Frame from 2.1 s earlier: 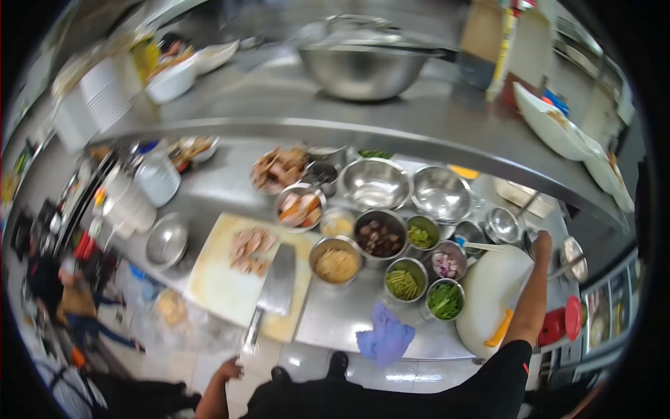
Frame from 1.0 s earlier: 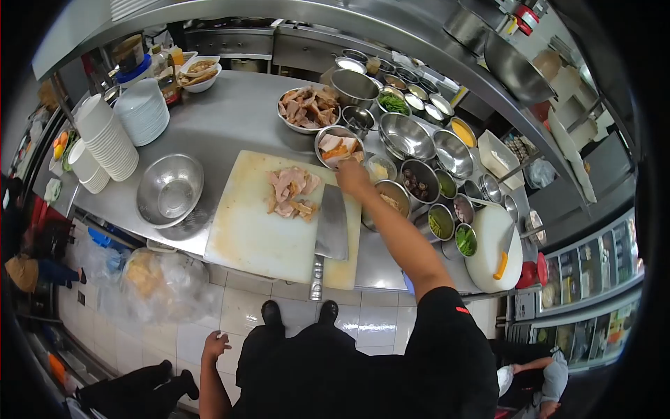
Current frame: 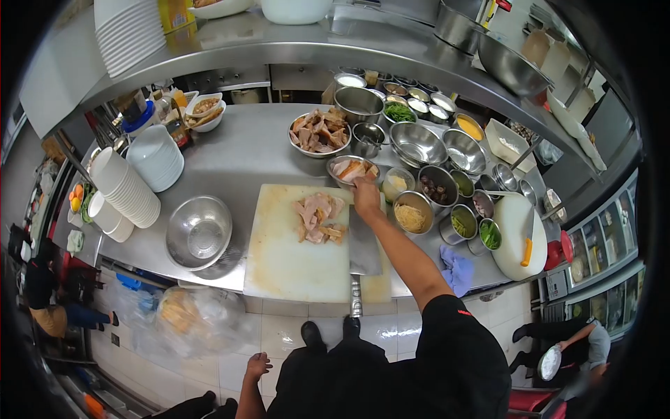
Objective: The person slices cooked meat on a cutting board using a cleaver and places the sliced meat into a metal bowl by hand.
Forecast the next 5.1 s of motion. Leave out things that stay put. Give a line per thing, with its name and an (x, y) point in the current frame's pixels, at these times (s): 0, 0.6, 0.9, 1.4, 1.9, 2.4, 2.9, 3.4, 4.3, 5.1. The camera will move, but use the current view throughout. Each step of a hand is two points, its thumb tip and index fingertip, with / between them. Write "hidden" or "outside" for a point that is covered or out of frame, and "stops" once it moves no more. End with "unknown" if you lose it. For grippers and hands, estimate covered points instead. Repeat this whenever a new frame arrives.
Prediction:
steel cleaver: (362, 251) (362, 251) (362, 251) (362, 251) (364, 245) (394, 245) (389, 253) (369, 245) (375, 233) (388, 273)
small steel bowl of orange-crusted pork blocks: (353, 171) (382, 154) hidden hidden hidden hidden hidden hidden hidden hidden
pink meat strips: hidden hidden hidden hidden hidden (302, 228) (312, 286) (316, 277) (316, 277) (328, 272)
left hand: (265, 352)/(266, 355) (265, 336)/(259, 332) (269, 330)/(261, 322) (269, 321)/(270, 325) (311, 205)/(303, 193) (313, 234)/(307, 225) (305, 280)/(297, 276) (305, 251)/(287, 235) (247, 360)/(242, 359) (328, 270)/(318, 257)
right hand: (352, 189)/(355, 183) (440, 226)/(445, 213) (457, 50)/(457, 44) (454, 99)/(454, 76) (348, 294)/(360, 263) (398, 277)/(397, 255) (412, 283)/(406, 279) (383, 274)/(381, 265) (384, 260)/(386, 259) (405, 294)/(404, 287)

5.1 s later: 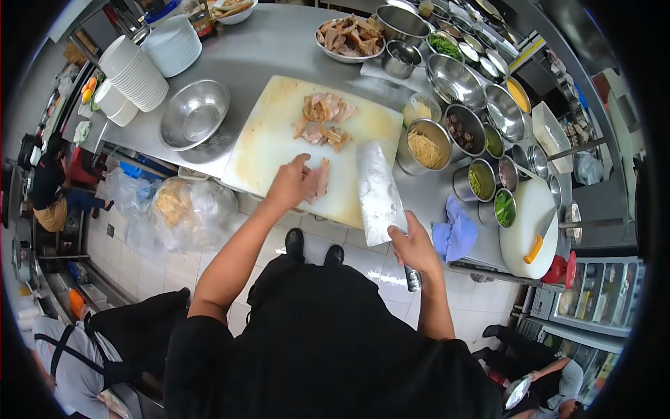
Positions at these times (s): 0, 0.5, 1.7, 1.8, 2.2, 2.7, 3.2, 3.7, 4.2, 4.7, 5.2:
steel cleaver: (380, 199) (343, 192) (329, 180) (330, 174) (325, 179) (323, 177) (317, 192) (318, 195) (313, 190) (346, 183) (377, 201)
left hand: (314, 175)/(308, 158) (303, 189)/(307, 167) (307, 170)/(309, 165) (305, 169)/(306, 163) (307, 170)/(308, 166) (304, 173)/(305, 168) (301, 187)/(304, 180) (304, 190)/(306, 184) (297, 185)/(299, 180) (290, 189)/(289, 180) (335, 193)/(327, 189)
right hand: (390, 228)/(393, 221) (366, 216)/(372, 205) (355, 203)/(362, 199) (363, 204)/(365, 199) (364, 207)/(363, 199) (347, 203)/(354, 198) (345, 222)/(353, 218) (357, 228)/(355, 220) (353, 222)/(351, 212) (362, 212)/(366, 207) (386, 226)/(387, 224)

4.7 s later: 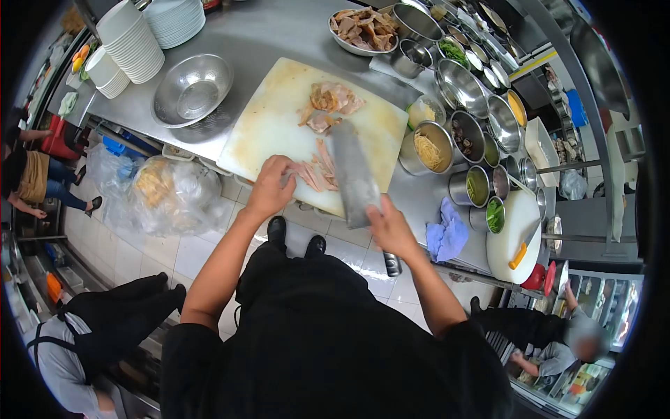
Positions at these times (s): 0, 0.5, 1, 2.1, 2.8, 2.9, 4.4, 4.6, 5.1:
steel cleaver: (356, 178) (381, 198) (382, 195) (329, 180) (362, 179) (360, 179) (372, 192) (378, 199) (386, 204)
pink meat strips: (317, 173) (322, 160) (312, 175) stops
left hand: (292, 178)/(293, 169) (338, 187)/(330, 182) (297, 169)/(295, 162) (271, 176)/(272, 168) (267, 156)/(277, 155) (275, 159)/(280, 159) (275, 151)/(272, 150) stops
right hand: (368, 209)/(371, 204) (388, 224)/(388, 222) (390, 221)/(392, 219) (355, 205)/(364, 202) (378, 209)/(379, 203) (377, 207)/(378, 203) (391, 219)/(390, 217) (396, 225)/(393, 223) (402, 233)/(403, 230)

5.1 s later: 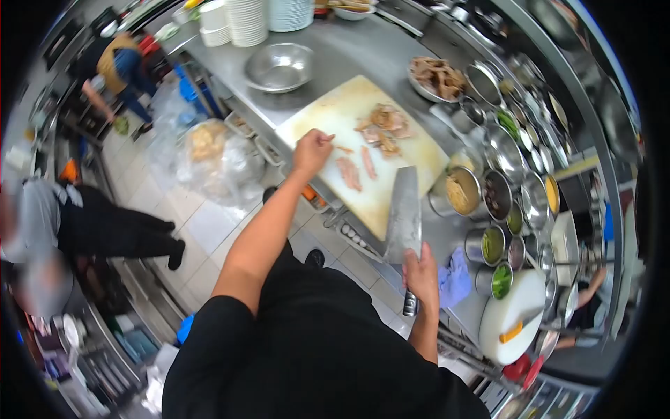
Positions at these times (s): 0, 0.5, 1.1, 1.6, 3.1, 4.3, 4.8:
steel cleaver: (404, 218) (389, 217) (352, 207) (314, 89) (394, 182) (392, 178) (402, 189)
pink meat strips: (351, 172) (365, 164) (355, 160) (283, 61) (289, 77) stops
left hand: (330, 142)/(326, 140) (363, 170)/(362, 147) (365, 166)/(365, 146) (296, 51)/(294, 52) (345, 159)/(344, 152) (367, 132)/(366, 123) (368, 140)/(366, 135)
right hand: (409, 250)/(411, 250) (391, 240)/(388, 239) (354, 211)/(354, 211) (318, 108)/(317, 114) (406, 207)/(408, 210) (397, 209)/(403, 212) (406, 216)/(409, 220)

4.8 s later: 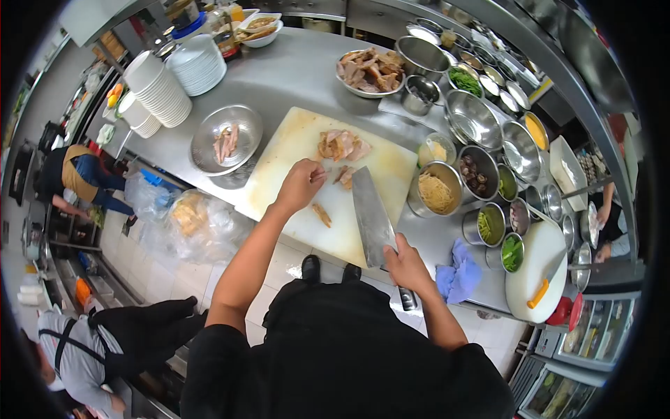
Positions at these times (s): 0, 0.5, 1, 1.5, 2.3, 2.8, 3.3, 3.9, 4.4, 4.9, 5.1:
steel cleaver: (374, 220) (342, 233) (327, 232) (340, 228) (333, 222) (338, 220) (329, 224) (312, 228) (328, 209) (275, 206) (257, 223)
browned meat strip: (321, 215) (307, 217) (316, 215) (325, 213) stops
small cooked meat slice: (319, 176) (301, 218) (305, 217) (305, 219) (304, 208) (305, 208) (301, 210) (298, 214) (305, 205) stops
left hand: (322, 183)/(318, 179) (302, 222)/(298, 210) (297, 221)/(297, 213) (297, 224)/(293, 214) (294, 208)/(292, 207) (295, 211)/(294, 206) (289, 217)/(291, 206) (289, 220)/(287, 214) (281, 230)/(275, 226) (237, 279)/(238, 269) (243, 323)/(248, 315)
right hand: (386, 247)/(392, 247) (365, 250)/(373, 249) (353, 253)/(361, 248) (361, 248)/(370, 246) (355, 246)/(362, 245) (360, 243)/(366, 240) (352, 245)/(362, 242) (334, 247)/(343, 242) (347, 234)/(355, 231) (300, 222)/(304, 220) (284, 236)/(288, 234)

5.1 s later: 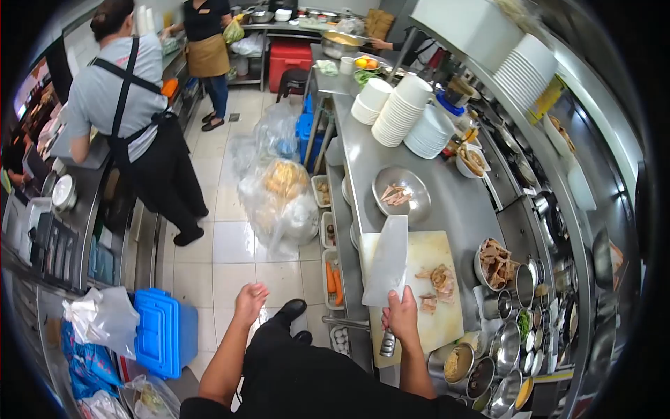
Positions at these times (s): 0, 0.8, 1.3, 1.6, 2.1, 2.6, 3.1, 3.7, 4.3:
steel cleaver: (387, 265) (456, 365) (439, 358) (419, 322) (405, 311) (405, 306) (398, 299) (399, 312) (405, 320)
small cooked meat slice: (395, 287) (395, 287) (395, 287) (395, 290) (393, 293) (395, 290) (406, 288) (437, 303) (437, 303)
left hand: (251, 284)/(260, 285) (510, 238)/(508, 256) (471, 265)/(476, 259) (391, 287)/(403, 286) (391, 290)/(396, 288) (390, 287)/(395, 286) (392, 287)/(393, 287) (428, 294)/(439, 297) (422, 297)/(429, 300)
right hand: (391, 290)/(392, 291) (434, 383)/(431, 383) (425, 376)/(423, 375) (417, 345)/(419, 347) (406, 339)/(409, 341) (404, 338)/(407, 336) (395, 333)/(399, 329) (400, 336)/(398, 333) (405, 349)/(405, 345)

